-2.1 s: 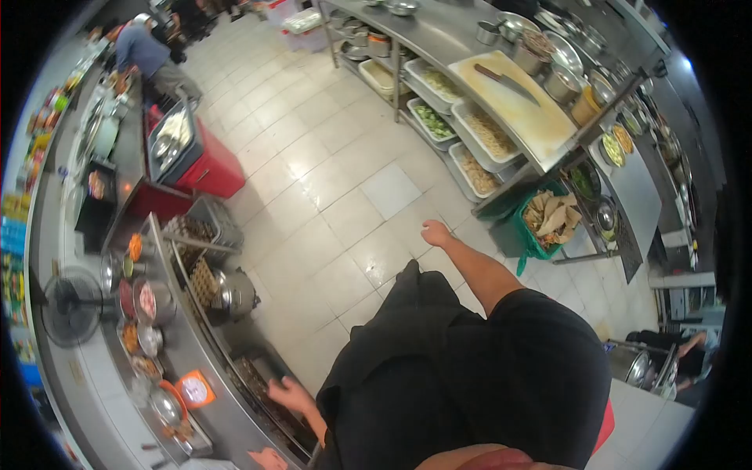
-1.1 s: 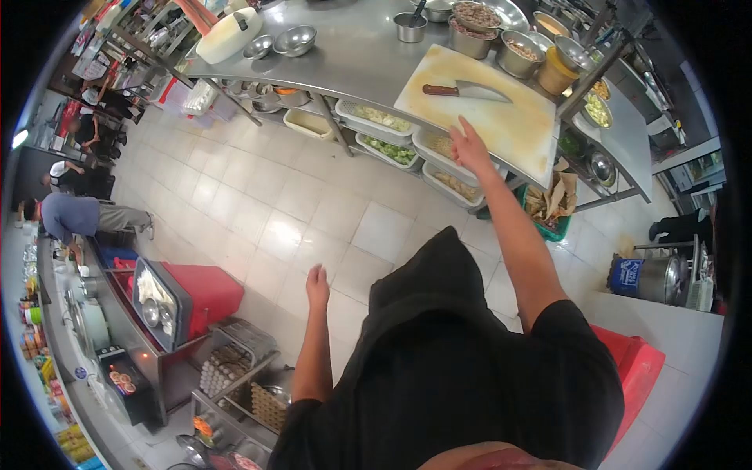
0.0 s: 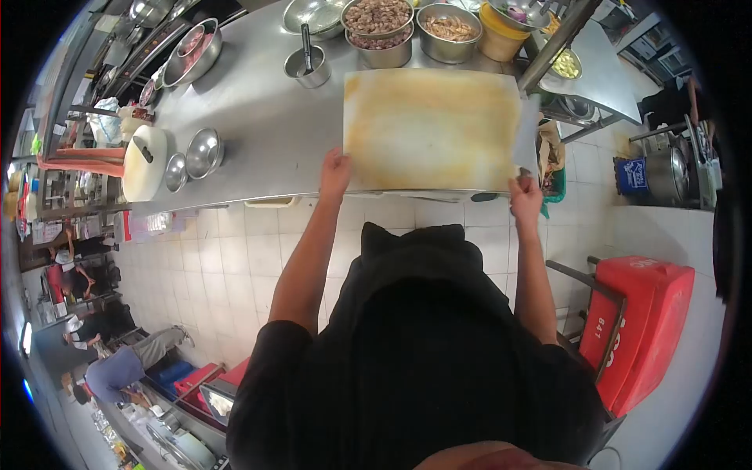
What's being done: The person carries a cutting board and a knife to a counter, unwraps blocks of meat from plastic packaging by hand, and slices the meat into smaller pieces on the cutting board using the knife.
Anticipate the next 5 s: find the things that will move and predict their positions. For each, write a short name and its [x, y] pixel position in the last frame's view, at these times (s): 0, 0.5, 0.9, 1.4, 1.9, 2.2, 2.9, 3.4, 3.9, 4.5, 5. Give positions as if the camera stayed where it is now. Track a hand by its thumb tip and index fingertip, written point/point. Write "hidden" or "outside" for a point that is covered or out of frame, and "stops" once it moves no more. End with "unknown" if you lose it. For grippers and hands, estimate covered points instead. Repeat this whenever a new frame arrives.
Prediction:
stained white cutting board: [431, 129] [432, 129] [430, 132] [381, 148] [270, 281] [308, 322] [436, 418] [512, 447] [532, 463] [540, 447] [541, 451]
large knife with wooden handle: [526, 141] [543, 135] [523, 118] [492, 119] [290, 181] [290, 203] [336, 397] outside outside outside outside
left hand: [348, 156]/[339, 150] [341, 143]/[346, 152] [342, 142]/[346, 149] [279, 200]/[288, 197] [266, 382]/[270, 372] [341, 409]/[343, 403] [509, 432]/[511, 421] [567, 430]/[565, 424] [578, 448]/[577, 445] [587, 432]/[585, 431] [586, 437]/[584, 436]
right hand: [512, 183]/[515, 182] [528, 164]/[531, 158] [522, 160]/[527, 160] [493, 173]/[499, 171] [334, 213]/[337, 203] [334, 231]/[331, 221] [379, 378]/[365, 378] [465, 456]/[461, 458] outside outside outside

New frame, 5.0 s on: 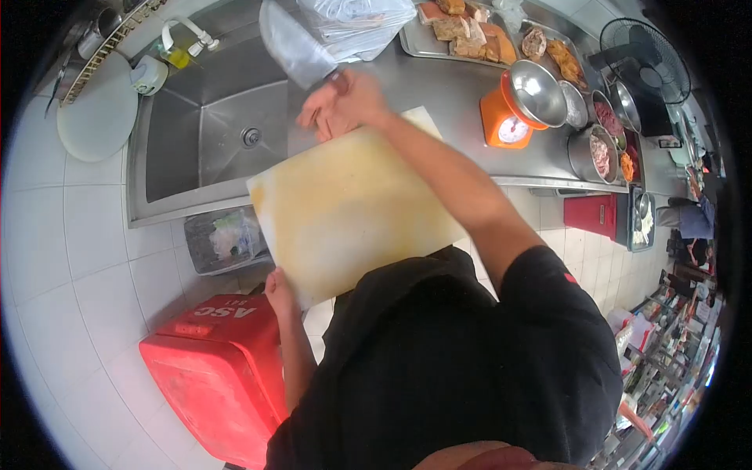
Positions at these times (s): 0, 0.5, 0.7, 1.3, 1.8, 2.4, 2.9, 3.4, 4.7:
stained white cutting board: [353, 206] [375, 152] [380, 142] [388, 130] [386, 125] [384, 125] [391, 124] stops
large knife with wooden handle: [300, 49] [671, 97] [632, 105] [601, 142] [474, 137] [479, 113] [443, 114] [445, 109] [324, 17]
pink cloth: [329, 114] [620, 123] [600, 151] [550, 151] stops
white plastic bag of meat: [362, 23] [362, 23] [362, 23] [362, 23] [362, 23] [362, 23] [362, 23] [358, 7] [363, 8]
left hand: [278, 269]/[286, 275] [281, 191]/[280, 186] [289, 175]/[281, 169] [301, 149]/[290, 146] [302, 141]/[295, 136] [308, 154]/[307, 145] [304, 129]/[303, 118] outside outside
right hand: [336, 101]/[338, 86] [646, 119]/[649, 119] [616, 136]/[617, 135] [573, 165]/[577, 159] [470, 169]/[475, 158] [455, 144]/[460, 148] [446, 142]/[456, 131] [446, 139]/[455, 125] [323, 28]/[326, 32]

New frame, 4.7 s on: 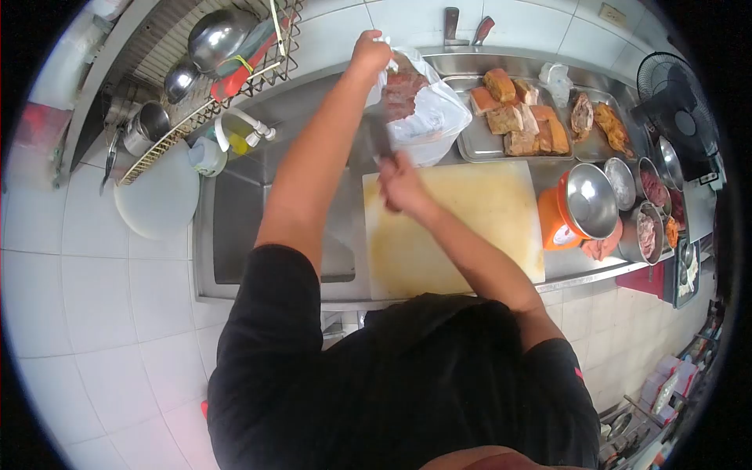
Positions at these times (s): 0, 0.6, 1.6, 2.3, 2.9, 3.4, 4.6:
large knife with wooden handle: [381, 132] [491, 213] [493, 221] stops
left hand: [383, 51]/[374, 35] [373, 116]/[368, 98] [369, 153]/[360, 141] [397, 203]/[391, 187] stops
right hand: [384, 161]/[386, 163] [500, 252]/[501, 238] [507, 88]/[510, 89] [532, 86]/[545, 85] [536, 90]/[545, 85] [531, 86]/[542, 85] [465, 101]/[477, 91]

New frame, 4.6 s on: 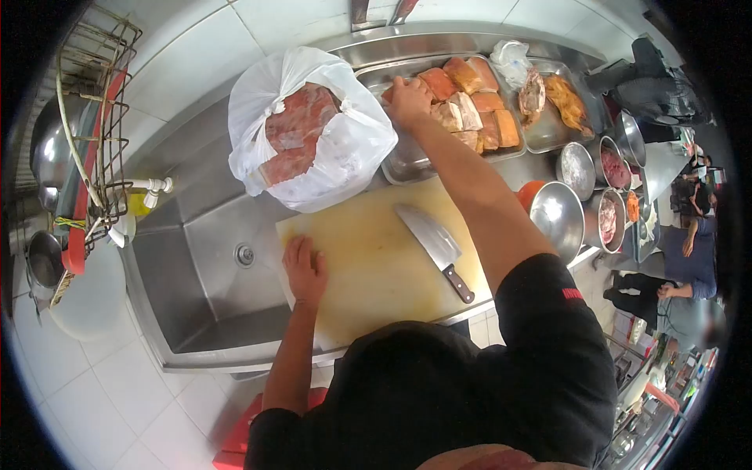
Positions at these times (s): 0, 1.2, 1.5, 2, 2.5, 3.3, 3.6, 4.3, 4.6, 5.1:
tan pork chunk: [444, 116] [432, 118] [459, 92] hidden hidden hidden hidden hidden hidden hidden
pink-skinned pork chunk: [486, 102] [486, 102] [486, 102] [490, 100] [491, 91] [503, 91] stops
layered pork belly chunk: [466, 141] [466, 141] [466, 141] [466, 141] [466, 141] [435, 114] [483, 47] [454, 41] [478, 61] [478, 61]
left hand: [321, 255]/[309, 240] [318, 256]/[307, 241] [319, 256]/[308, 241] [319, 257]/[306, 240] [317, 255]/[305, 239] [318, 256]/[306, 240] [318, 255]/[306, 238] [317, 256]/[305, 240] [313, 256]/[302, 241] [272, 193]/[252, 177]
right hand: [386, 101]/[400, 85] [435, 119]/[431, 101] [459, 89]/[455, 85] [482, 107]/[480, 105] [472, 117]/[473, 103] [435, 100]/[437, 87] [490, 45]/[492, 34] [433, 32]/[438, 24] [322, 177]/[317, 156] [408, 246]/[405, 220]

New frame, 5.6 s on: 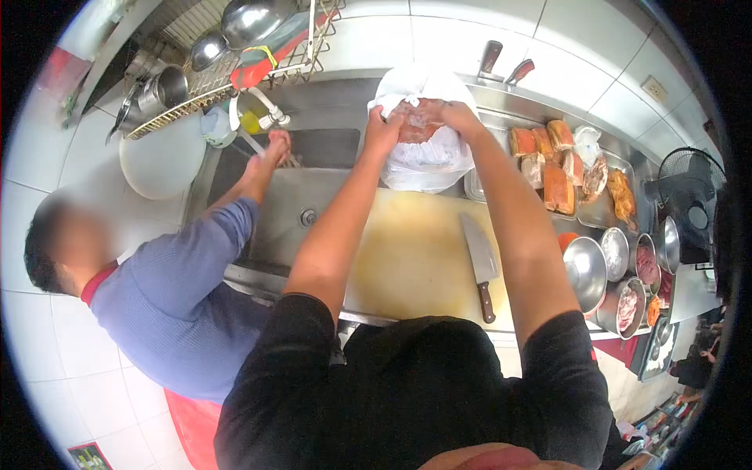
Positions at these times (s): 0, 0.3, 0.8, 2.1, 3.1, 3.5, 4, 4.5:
large block of meat: [417, 120] [417, 122] [409, 167] [408, 252] [409, 264] stops
clear plastic wrap: [417, 120] [417, 121] [409, 167] [403, 259] [396, 274] [391, 272] [386, 270] [395, 278]
left hand: [399, 117]/[380, 108] [395, 114]/[376, 105] [361, 133]/[384, 121] [372, 275]/[376, 269] [367, 285]/[363, 272] [368, 283]/[362, 269] [370, 284]/[364, 269] [387, 287]/[380, 269]
right hand: [429, 102]/[422, 106] [431, 112]/[428, 104] [418, 194]/[441, 167] [388, 280]/[390, 275] [392, 277]/[393, 268] [386, 272]/[387, 263] [390, 274]/[392, 265] [403, 293]/[405, 284]

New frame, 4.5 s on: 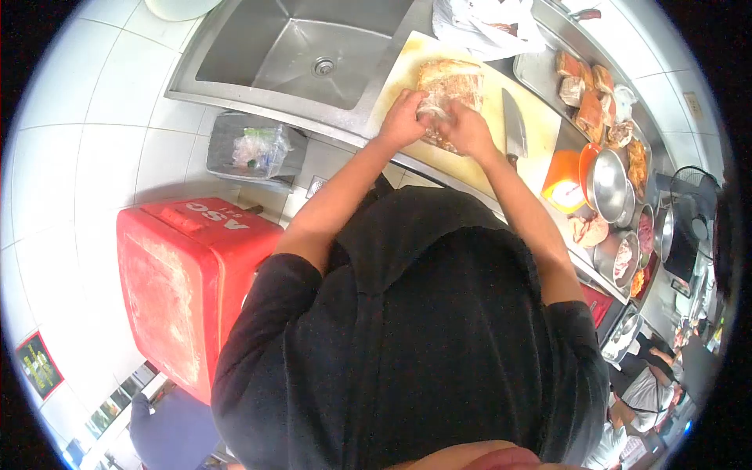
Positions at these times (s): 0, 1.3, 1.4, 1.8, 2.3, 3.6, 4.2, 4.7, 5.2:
large block of meat: [449, 101] [448, 105] [448, 104] [447, 102] [457, 102] [505, 108] [465, 107] [471, 106] [479, 110]
clear plastic wrap: [439, 106] [440, 118] [438, 119] [434, 112] [441, 105] [483, 112] [408, 105] [407, 102] [432, 76]
left hand: [427, 115]/[424, 94] [419, 131]/[421, 124] [420, 130]/[419, 121] [422, 127]/[417, 116] [425, 121]/[427, 117] [462, 107]/[463, 107] [360, 106]/[357, 104] [388, 102]/[383, 97] [423, 66]/[415, 68]
right hand: [447, 121]/[450, 115] [469, 130]/[480, 113] [456, 134]/[459, 108] [446, 123]/[442, 110] [461, 100]/[452, 100] [505, 112]/[529, 90] [499, 135]/[499, 126] [515, 137]/[535, 117] [464, 123]/[488, 89]

